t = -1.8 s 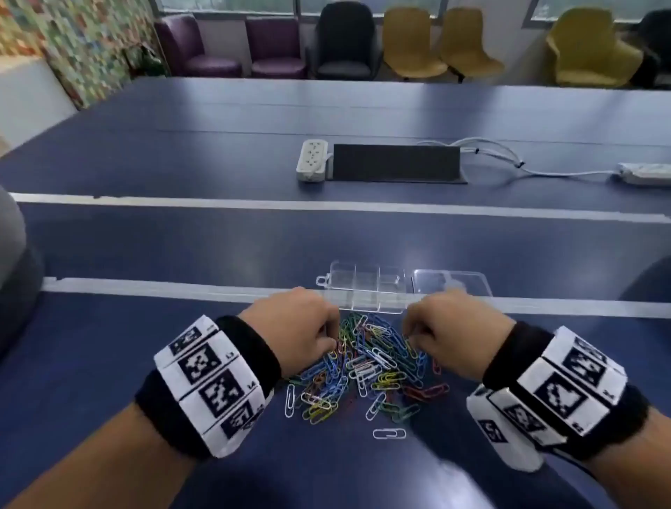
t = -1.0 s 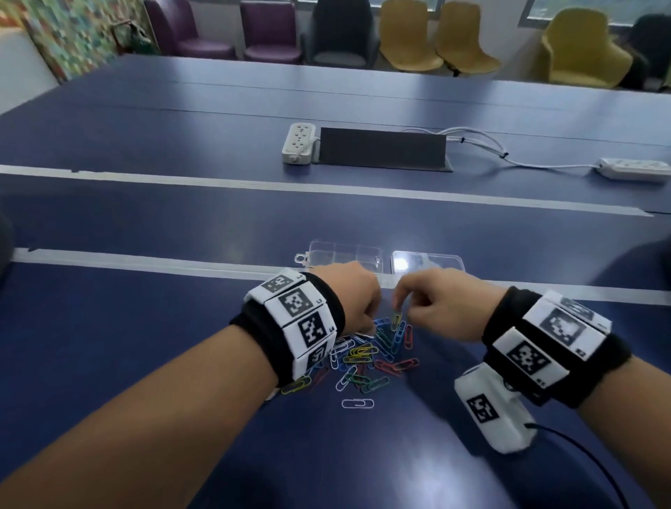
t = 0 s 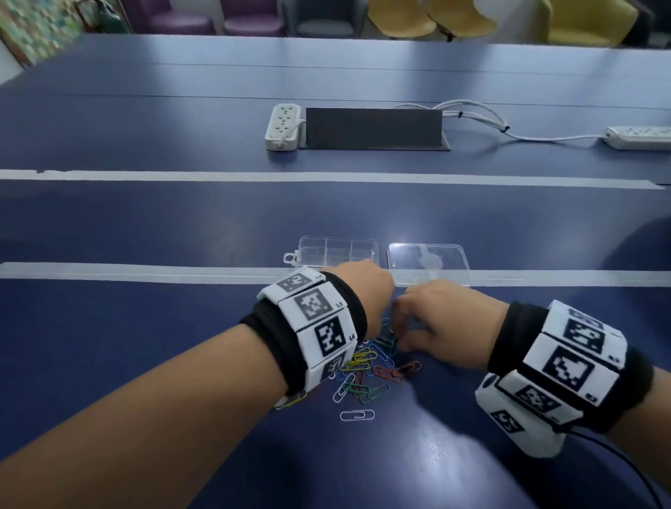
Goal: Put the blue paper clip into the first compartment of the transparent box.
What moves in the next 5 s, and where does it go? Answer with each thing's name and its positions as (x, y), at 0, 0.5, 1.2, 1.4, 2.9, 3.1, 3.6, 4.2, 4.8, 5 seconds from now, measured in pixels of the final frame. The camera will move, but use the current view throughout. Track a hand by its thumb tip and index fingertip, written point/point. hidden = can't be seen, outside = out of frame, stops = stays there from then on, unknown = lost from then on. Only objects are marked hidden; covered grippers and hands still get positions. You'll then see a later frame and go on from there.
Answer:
left hand: (380, 313)/(376, 309) (344, 265)/(349, 263) (308, 254)/(333, 245) (298, 252)/(316, 243) (325, 318)/(336, 324) (323, 311)/(328, 318) (324, 313)/(324, 321) (301, 337)/(307, 331) (299, 326)/(315, 321) (292, 327)/(302, 332)
right hand: (392, 338)/(388, 334) (392, 348)/(391, 336) (392, 356)/(402, 349) (376, 311)/(390, 309) (349, 279)/(352, 284) (360, 284)/(359, 289) (360, 322)/(343, 315) (335, 344)/(341, 340) (375, 299)/(360, 311) (344, 311)/(365, 314)

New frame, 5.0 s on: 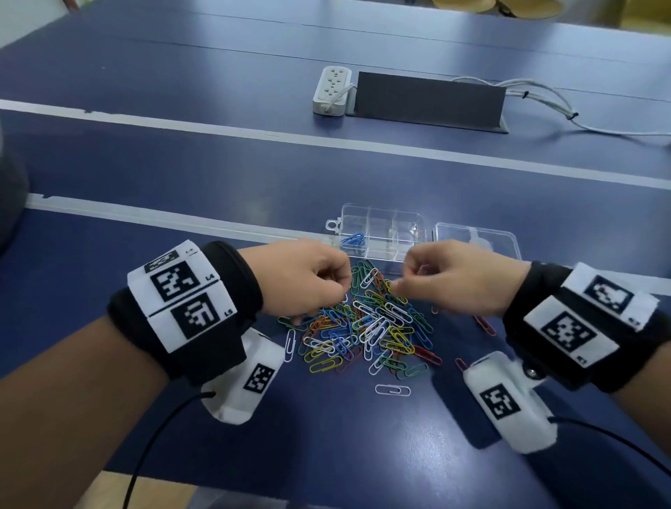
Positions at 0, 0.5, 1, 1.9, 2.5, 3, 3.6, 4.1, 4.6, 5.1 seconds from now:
bunch of blue paper clips: hidden hidden hidden hidden hidden (388, 278) (370, 248) (356, 226) (359, 240) (359, 240)
left hand: (334, 292)/(344, 299) (342, 316)/(346, 307) (341, 290)/(345, 296) (327, 276)/(345, 283) (293, 295)/(292, 301) (318, 279)/(311, 282) (333, 230)/(340, 236) (350, 215)/(360, 200) (362, 231)/(369, 220) (361, 231)/(365, 231)
right hand: (388, 284)/(411, 289) (388, 296)/(381, 289) (392, 280)/(403, 294) (351, 293)/(345, 293) (324, 295)/(347, 301) (364, 264)/(345, 271) (346, 217)/(330, 197) (367, 204)/(361, 183) (403, 216)/(374, 195) (406, 237)/(378, 222)

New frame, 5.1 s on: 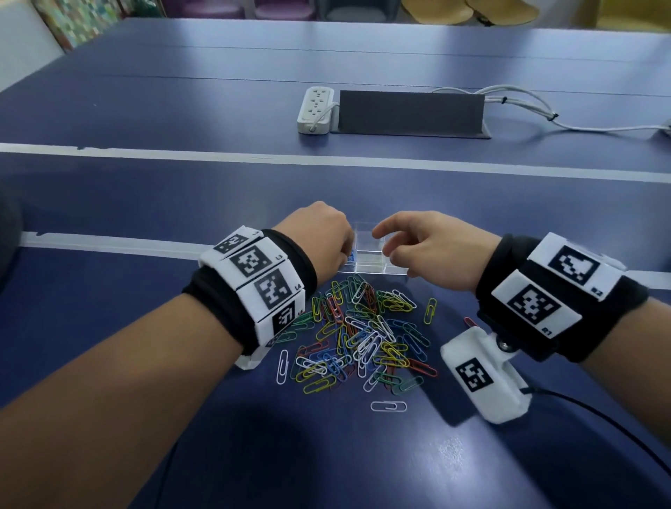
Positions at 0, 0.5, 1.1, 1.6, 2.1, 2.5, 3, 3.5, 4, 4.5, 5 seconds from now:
bunch of blue paper clips: hidden hidden (419, 343) (419, 343) (419, 343) (417, 347) (433, 333) (449, 317) hidden hidden hidden
left hand: (349, 246)/(354, 246) (355, 295)/(349, 296) (330, 302)/(334, 312) (340, 314)/(354, 322) (345, 329)/(364, 319) (344, 318)/(348, 330) (368, 337)/(355, 329) (346, 299)/(371, 306) (351, 321)/(361, 316) (337, 320)/(342, 312) (333, 309)/(333, 316)
right hand: (393, 249)/(365, 236) (406, 309)/(402, 315) (405, 313)/(411, 315) (412, 304)/(391, 299) (417, 312)/(395, 331) (401, 339)/(405, 336) (406, 340)/(409, 339) (441, 310)/(423, 324) (426, 352)/(421, 351) (390, 330)/(363, 333) (383, 321)/(391, 335)

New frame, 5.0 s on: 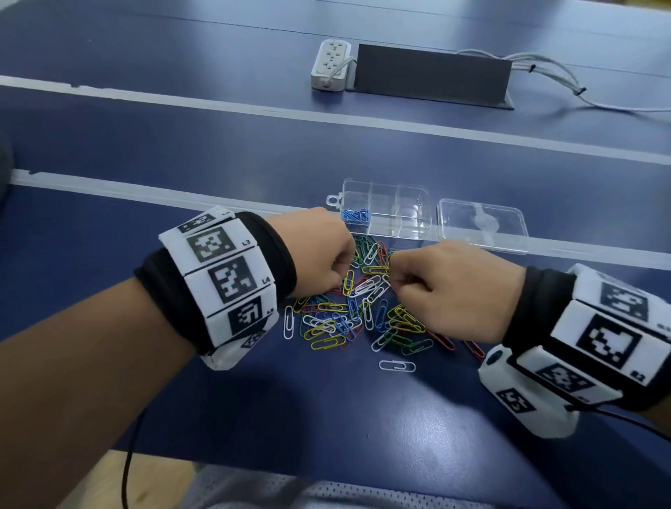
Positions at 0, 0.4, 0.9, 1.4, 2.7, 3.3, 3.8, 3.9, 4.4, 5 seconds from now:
left hand: (344, 269)/(344, 276) (347, 275)/(348, 269) (340, 271)/(328, 270) (368, 222)/(373, 214) (345, 300)/(328, 291) (307, 268)/(310, 278) (289, 255)/(322, 250) (290, 254)/(315, 267) (286, 257)/(306, 261) (298, 278)/(303, 279)
right hand: (398, 281)/(406, 295) (379, 297)/(380, 297) (378, 252)/(411, 278) (396, 196)/(373, 192) (385, 296)/(405, 297) (375, 291)/(374, 283) (358, 302)/(329, 303) (354, 293)/(338, 297) (347, 254)/(328, 258) (345, 237)/(328, 258)

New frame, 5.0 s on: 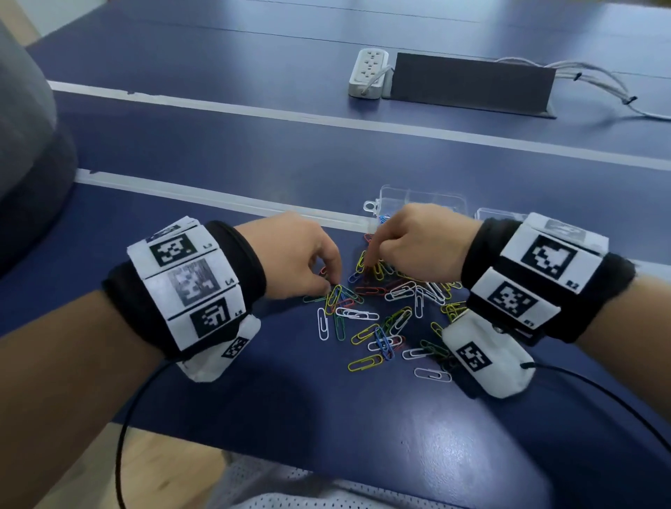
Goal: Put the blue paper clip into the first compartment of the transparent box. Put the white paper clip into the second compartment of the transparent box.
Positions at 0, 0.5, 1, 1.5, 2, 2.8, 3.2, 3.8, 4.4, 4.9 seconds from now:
blue paper clip: (384, 342) (384, 342) (384, 342) (384, 342) (402, 288) (427, 213) hidden hidden hidden hidden
left hand: (335, 281)/(339, 282) (337, 285)/(351, 271) (338, 278)/(342, 283) (352, 250)/(328, 254) (374, 243)/(352, 249) (416, 186)/(420, 189) (415, 199)/(436, 189) (413, 217)/(421, 223) (404, 249)/(396, 254) (421, 260)/(410, 259)
right hand: (383, 243)/(364, 263) (347, 260)/(350, 260) (353, 271)/(357, 264) (377, 269)/(404, 288) (373, 328)/(391, 323) (428, 207)/(431, 197) (443, 185)/(435, 189) (454, 249)/(445, 256) (451, 254)/(436, 259) (438, 248)/(428, 250)

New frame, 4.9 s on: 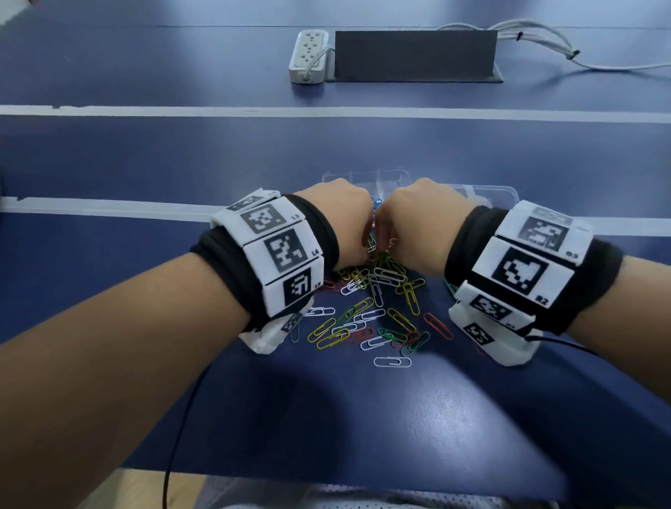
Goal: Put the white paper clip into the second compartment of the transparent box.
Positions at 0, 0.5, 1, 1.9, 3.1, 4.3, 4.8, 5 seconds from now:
white paper clip: (318, 312) (318, 312) (318, 312) (318, 312) (318, 312) (262, 285) (268, 302) (266, 298)
white paper clip: hidden hidden hidden hidden (384, 237) (409, 231) (391, 233) (382, 248)
left hand: (373, 246)/(363, 246) (352, 250)/(370, 241) (368, 289)/(352, 276) (384, 194)/(372, 198) (371, 219)/(364, 216) (284, 295)/(273, 297) (272, 318)/(276, 309) (273, 309)/(284, 300)
right hand: (388, 232)/(381, 235) (403, 233)/(399, 247) (374, 278)/(374, 269) (401, 178)/(403, 190) (388, 245)/(381, 234) (393, 242)/(394, 244) (388, 239)/(379, 250) (385, 242)/(369, 262)

